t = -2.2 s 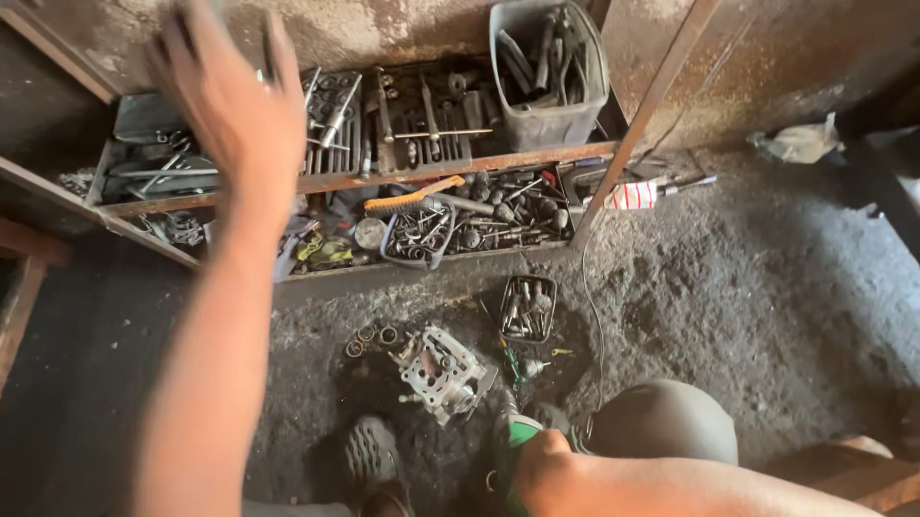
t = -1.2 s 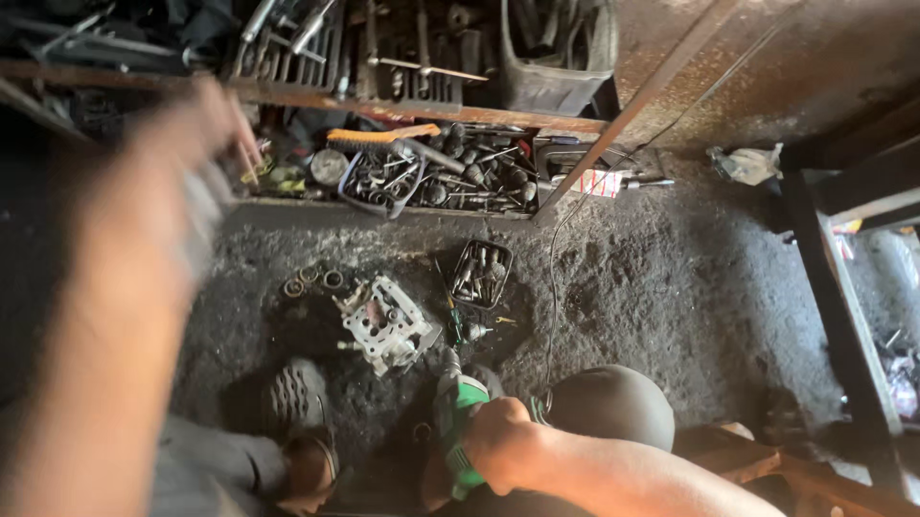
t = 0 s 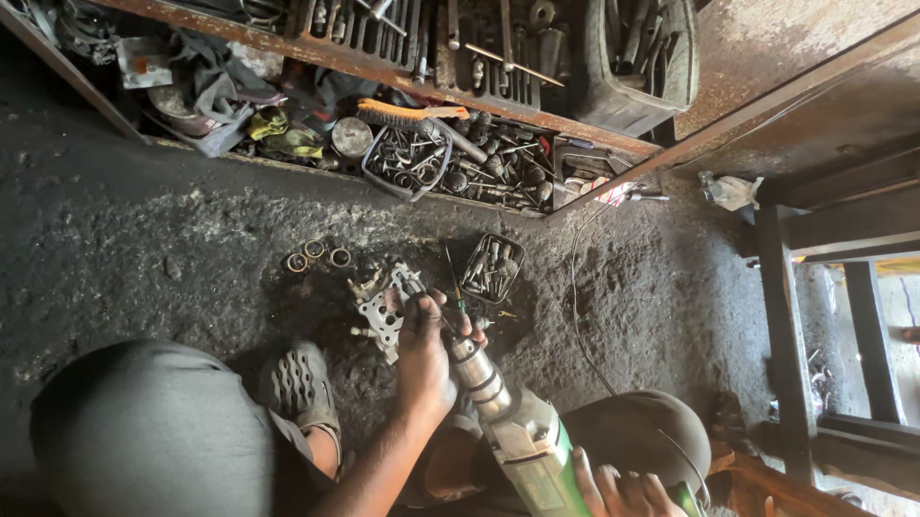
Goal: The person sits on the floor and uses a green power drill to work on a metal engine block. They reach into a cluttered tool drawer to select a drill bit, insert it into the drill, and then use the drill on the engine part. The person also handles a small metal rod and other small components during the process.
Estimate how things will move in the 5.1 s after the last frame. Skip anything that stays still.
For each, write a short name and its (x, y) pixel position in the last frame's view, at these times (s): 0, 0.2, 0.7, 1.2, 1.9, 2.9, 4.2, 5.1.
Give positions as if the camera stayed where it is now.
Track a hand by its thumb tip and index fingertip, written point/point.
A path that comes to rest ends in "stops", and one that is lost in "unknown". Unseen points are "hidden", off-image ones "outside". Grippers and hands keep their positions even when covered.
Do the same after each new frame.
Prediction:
green power drill: (529, 442) (528, 444) (530, 427) (520, 426) (518, 414) stops
metal engine valve: (436, 312) (431, 315) (370, 228) hidden hidden hidden hidden hidden
left hand: (427, 300)/(443, 301) (421, 304)/(440, 305) (369, 212)/(371, 216) outside outside (321, 26)/(310, 14) outside outside
right hand: (608, 471)/(583, 446) (607, 472)/(582, 446) (604, 467)/(581, 433) (599, 465)/(572, 431) (592, 469)/(571, 424) (592, 473)/(571, 425) (589, 462)/(567, 421) (589, 464)/(567, 423)

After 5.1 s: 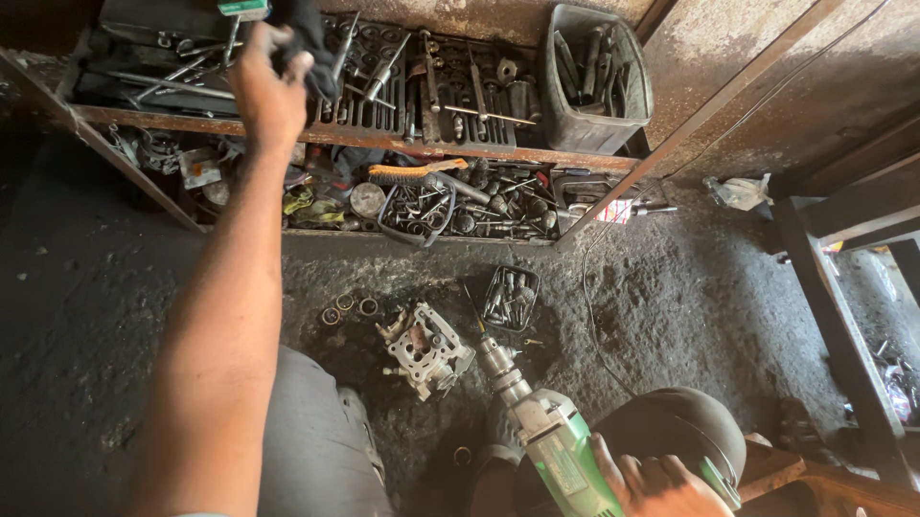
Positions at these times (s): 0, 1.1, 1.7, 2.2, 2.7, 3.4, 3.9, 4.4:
green power drill: (549, 428) (550, 429) (553, 431) (554, 430) (551, 431) (574, 443) (571, 447) (565, 439)
metal engine valve: hidden hidden hidden hidden hidden (461, 290) (473, 297) (478, 305)
dark rag: (305, 46) (309, 89) (307, 92) (285, 57) (286, 83) stops
left hand: (309, 58)/(294, 41) (293, 53)/(270, 82) (259, 44)/(265, 57) (265, 8)/(245, 11) unknown
right hand: (634, 477)/(603, 434) (634, 487)/(601, 435) (636, 487)/(603, 434) (638, 485)/(604, 437) (635, 483)/(602, 434) (655, 478)/(634, 452) stops

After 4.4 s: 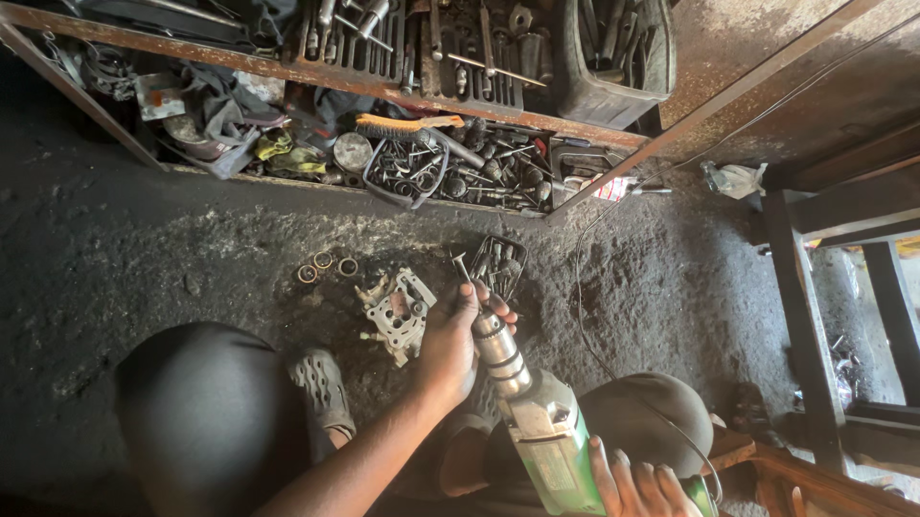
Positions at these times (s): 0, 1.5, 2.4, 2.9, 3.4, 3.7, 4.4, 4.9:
green power drill: (543, 421) (538, 404) (394, 412) (407, 431) (421, 449) (408, 450) (415, 457) (437, 443)
metal engine valve: (469, 281) (462, 265) (356, 296) (382, 316) (448, 302) (433, 297) (424, 305) (460, 297)
small gray piece of sandpaper: hidden hidden hidden hidden hidden hidden (446, 269) (453, 287)
left hand: (467, 285)/(485, 296) (523, 312)/(516, 315) (394, 347)/(400, 353) (410, 374)/(413, 377) (431, 403)/(445, 394) (418, 410)/(431, 403) (420, 414)/(430, 391) (447, 403)/(454, 395)
right hand: (623, 462)/(601, 437) (612, 467)/(590, 427) (459, 509)/(457, 469) outside/(460, 501) (428, 323)/(425, 310) (420, 314)/(411, 306) (455, 278)/(435, 263) (436, 301)/(441, 294)

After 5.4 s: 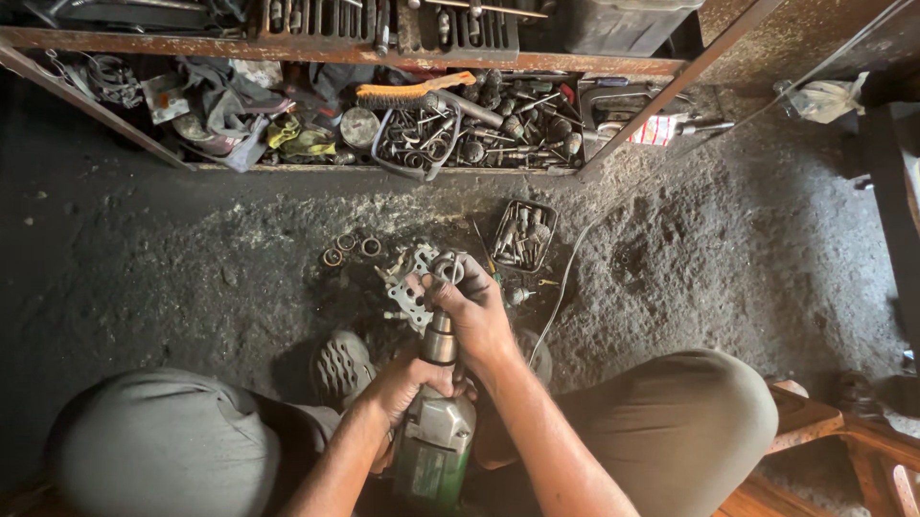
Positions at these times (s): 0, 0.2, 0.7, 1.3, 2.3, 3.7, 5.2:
green power drill: (438, 425) (438, 424) (441, 422) (442, 422) (445, 422) (445, 415) (454, 440)
metal engine valve: (451, 273) (450, 272) (451, 295) (456, 294) (460, 294) (416, 289) (456, 295)
small gray piece of sandpaper: (444, 267) (443, 267) (450, 252) (453, 247) (459, 247) (447, 248) (484, 249)
left hand: (445, 383)/(463, 368) (442, 383)/(465, 366) (449, 381)/(459, 370) (451, 380)/(460, 371) (455, 380)/(464, 371) (462, 349)/(452, 340) (466, 403)/(472, 377)
right hand: (432, 283)/(435, 272) (429, 281)/(431, 269) (437, 255)/(429, 258) (447, 251)/(437, 246) (452, 249)/(444, 246) (455, 257)/(440, 252) (478, 255)/(469, 245)

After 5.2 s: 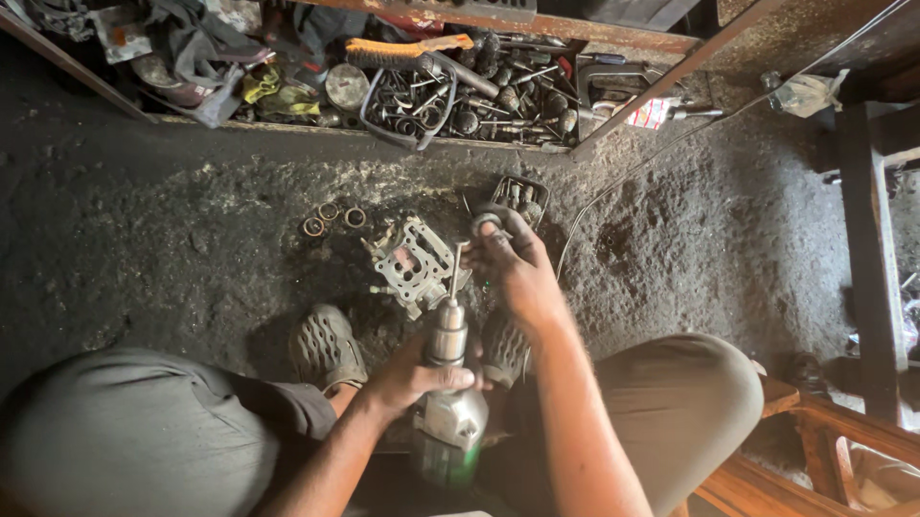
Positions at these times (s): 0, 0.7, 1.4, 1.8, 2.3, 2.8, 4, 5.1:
metal engine valve: (456, 270) (459, 251) (458, 277) stops
small gray piece of sandpaper: (486, 224) (444, 232) (453, 232) stops
left hand: (464, 380)/(469, 353) (471, 358)/(470, 347) stops
right hand: (481, 229)/(469, 219) (430, 238)/(423, 235) (443, 233)/(432, 231) stops

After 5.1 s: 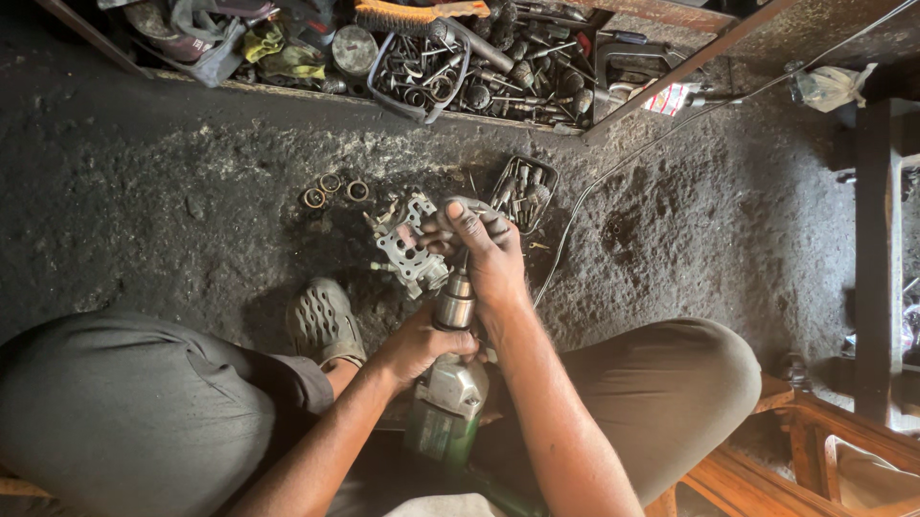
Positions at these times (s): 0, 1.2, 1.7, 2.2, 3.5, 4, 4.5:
metal engine valve: (464, 260) (465, 241) (466, 232) (471, 224) (464, 258) stops
right hand: (456, 211)/(445, 211) (448, 220)/(453, 196) (462, 227)/(468, 191) (454, 223)/(460, 196) (455, 212)/(446, 211) (455, 211)/(447, 208) (450, 215)/(445, 215)

